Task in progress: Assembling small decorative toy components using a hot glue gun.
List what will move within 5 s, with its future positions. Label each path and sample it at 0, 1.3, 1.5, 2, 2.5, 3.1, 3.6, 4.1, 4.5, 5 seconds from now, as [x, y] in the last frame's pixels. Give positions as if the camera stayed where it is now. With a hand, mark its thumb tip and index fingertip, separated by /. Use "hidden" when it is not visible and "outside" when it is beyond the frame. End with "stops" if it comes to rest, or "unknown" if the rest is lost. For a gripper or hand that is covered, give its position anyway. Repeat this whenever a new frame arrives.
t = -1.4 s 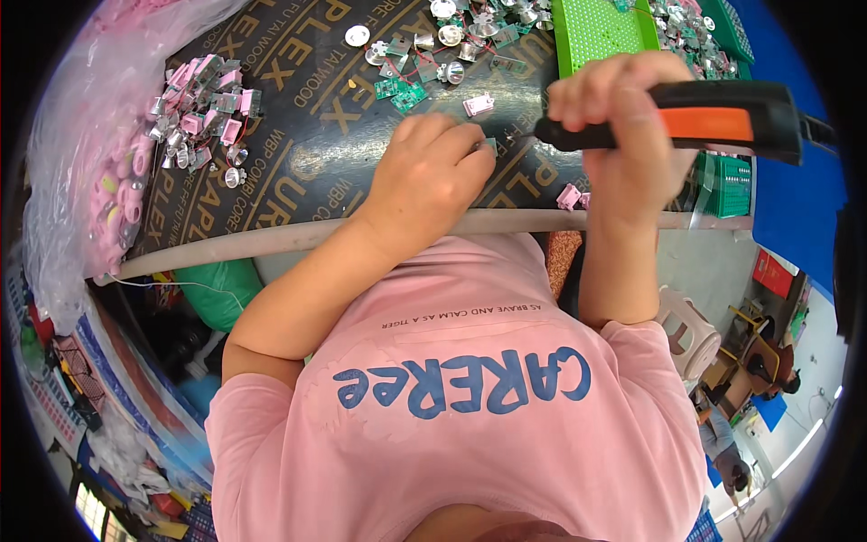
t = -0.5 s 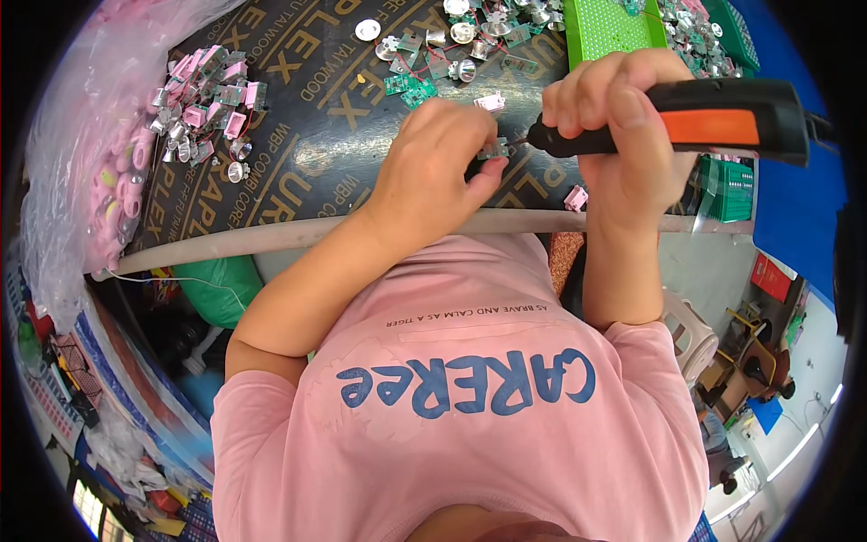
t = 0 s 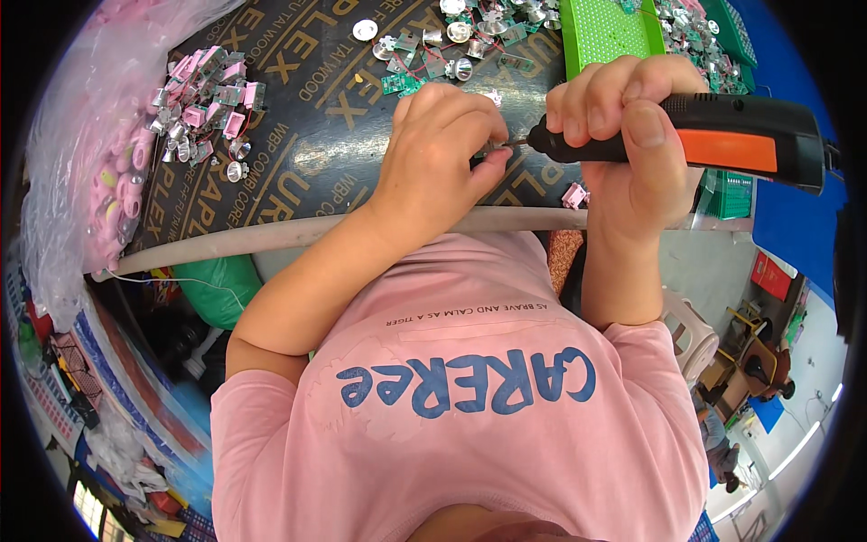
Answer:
black and orange electric screwdriver: [681, 134] [703, 119] [693, 70] [695, 80] stops
circuit board with wired silver reflector: hidden hidden hidden hidden [483, 110] [496, 189] [495, 147] [453, 150] [449, 151] [458, 147]
left hand: [494, 157]/[494, 145] [463, 153]/[457, 151] [319, 86]/[307, 85] [377, 66]/[385, 29] [389, 73]/[411, 37] [468, 152]/[479, 135] [472, 118]/[490, 85] [430, 148]/[450, 111] [429, 152]/[441, 118] [438, 158]/[443, 147]
right hand: [645, 112]/[639, 96] [669, 103]/[670, 74] [652, 64]/[656, 32] [466, 92]/[470, 62] [503, 109]/[495, 92] [500, 163]/[495, 116] [515, 149]/[519, 126] [469, 147]/[465, 123] [466, 148]/[457, 125] [744, 253]/[793, 279]

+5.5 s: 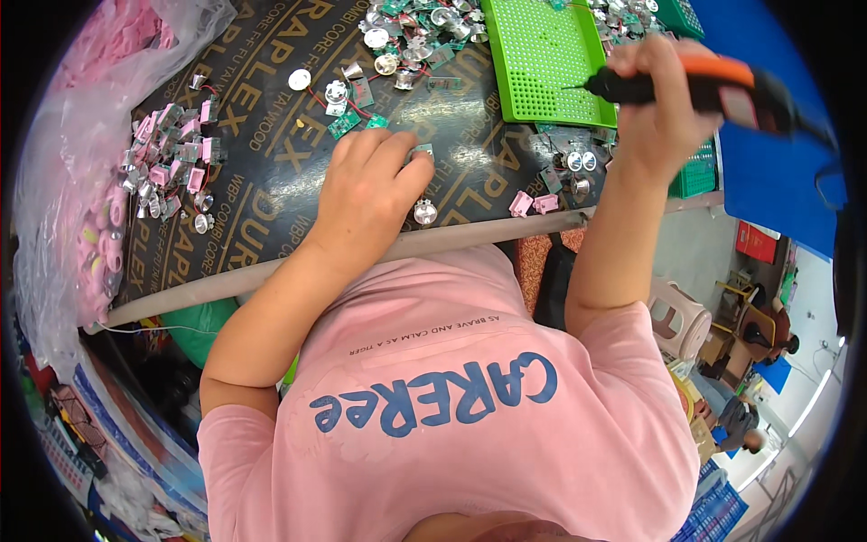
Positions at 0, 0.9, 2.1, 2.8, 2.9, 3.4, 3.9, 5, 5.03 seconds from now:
black and orange electric screwdriver: [691, 89] [650, 58] [541, 59] [570, 69] [654, 80] [662, 81] [668, 88] [543, 82] [535, 83]
circuit board with wired silver reflector: [424, 163] [424, 161] [426, 158] [423, 164] [426, 211] [416, 180] [406, 151] [414, 156] [414, 156]
right hand: [652, 44]/[660, 53] [603, 27]/[614, 31] [428, 79]/[457, 63] [465, 86]/[491, 54] [564, 51]/[587, 38] [619, 46]/[629, 56] [629, 50]/[637, 58] [442, 88]/[466, 72] [441, 90]/[464, 75]

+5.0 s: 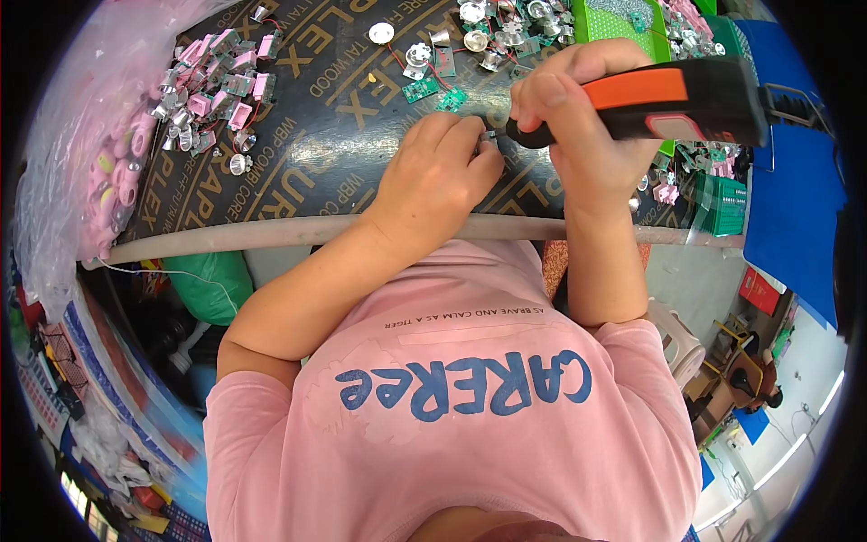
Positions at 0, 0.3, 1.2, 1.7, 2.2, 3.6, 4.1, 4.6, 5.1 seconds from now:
black and orange electric screwdriver: [637, 103] [675, 127] [686, 165] [656, 113] [644, 99] [655, 153] stops
circuit board with wired silver reflector: [485, 138] [484, 147] [487, 162] [487, 138] [490, 138] hidden hidden hidden hidden
left hand: [478, 170]/[482, 156] [482, 159]/[488, 136] [493, 164]/[488, 154] [475, 168]/[484, 152] [482, 164]/[481, 162] [411, 37]/[407, 12] [490, 27]/outside [566, 113]/[598, 100] [586, 108]/[594, 96]
right hand: [555, 83]/[585, 76] [645, 94]/[638, 89] [663, 141]/[654, 123] [570, 84]/[598, 78] [541, 78]/[575, 68] [477, 117]/[462, 89] [601, 217]/[608, 206] [629, 198]/[666, 168] [581, 207]/[636, 158]

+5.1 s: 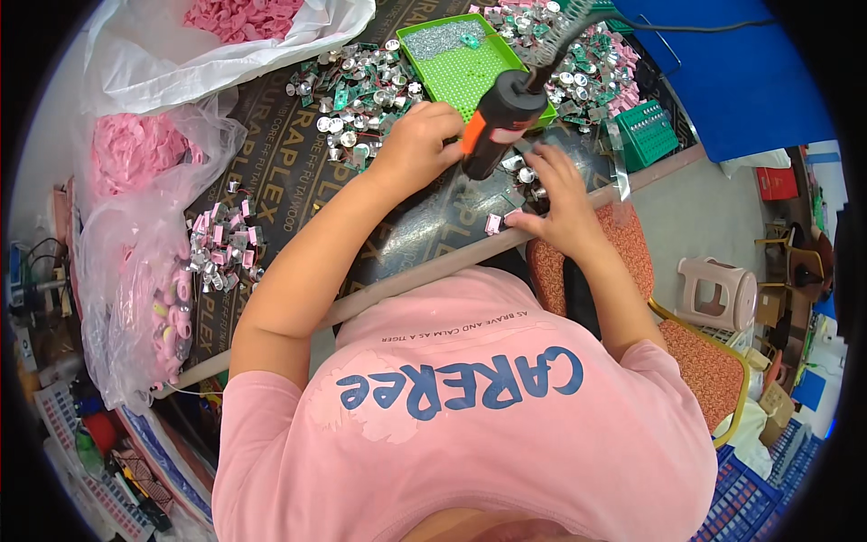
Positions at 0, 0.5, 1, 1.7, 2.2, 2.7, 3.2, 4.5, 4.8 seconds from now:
green perforated screw tray: [463, 69] [463, 69] [463, 69] [463, 69] [459, 69] [480, 70] [489, 53] [556, 31] [546, 32]
bunch of silver reflectors with circuit boards: [523, 178] [515, 165] [490, 153] [553, 82] hidden hidden hidden hidden hidden
left hand: [461, 146]/[460, 135] [460, 121]/[446, 113] [423, 132]/[422, 122] [445, 162]/[451, 144] [431, 133]/[429, 112] [427, 119]/[419, 84] [442, 117]/[438, 113] [501, 136]/[509, 104] [503, 100]/[494, 79]
right hand: [512, 219]/[529, 155] [493, 183]/[509, 125] [491, 195]/[491, 161] [548, 128]/[541, 109] [530, 93]/[533, 93] [540, 82]/[541, 81] [557, 82]/[552, 82] [628, 84]/[620, 76] [622, 85]/[614, 76]

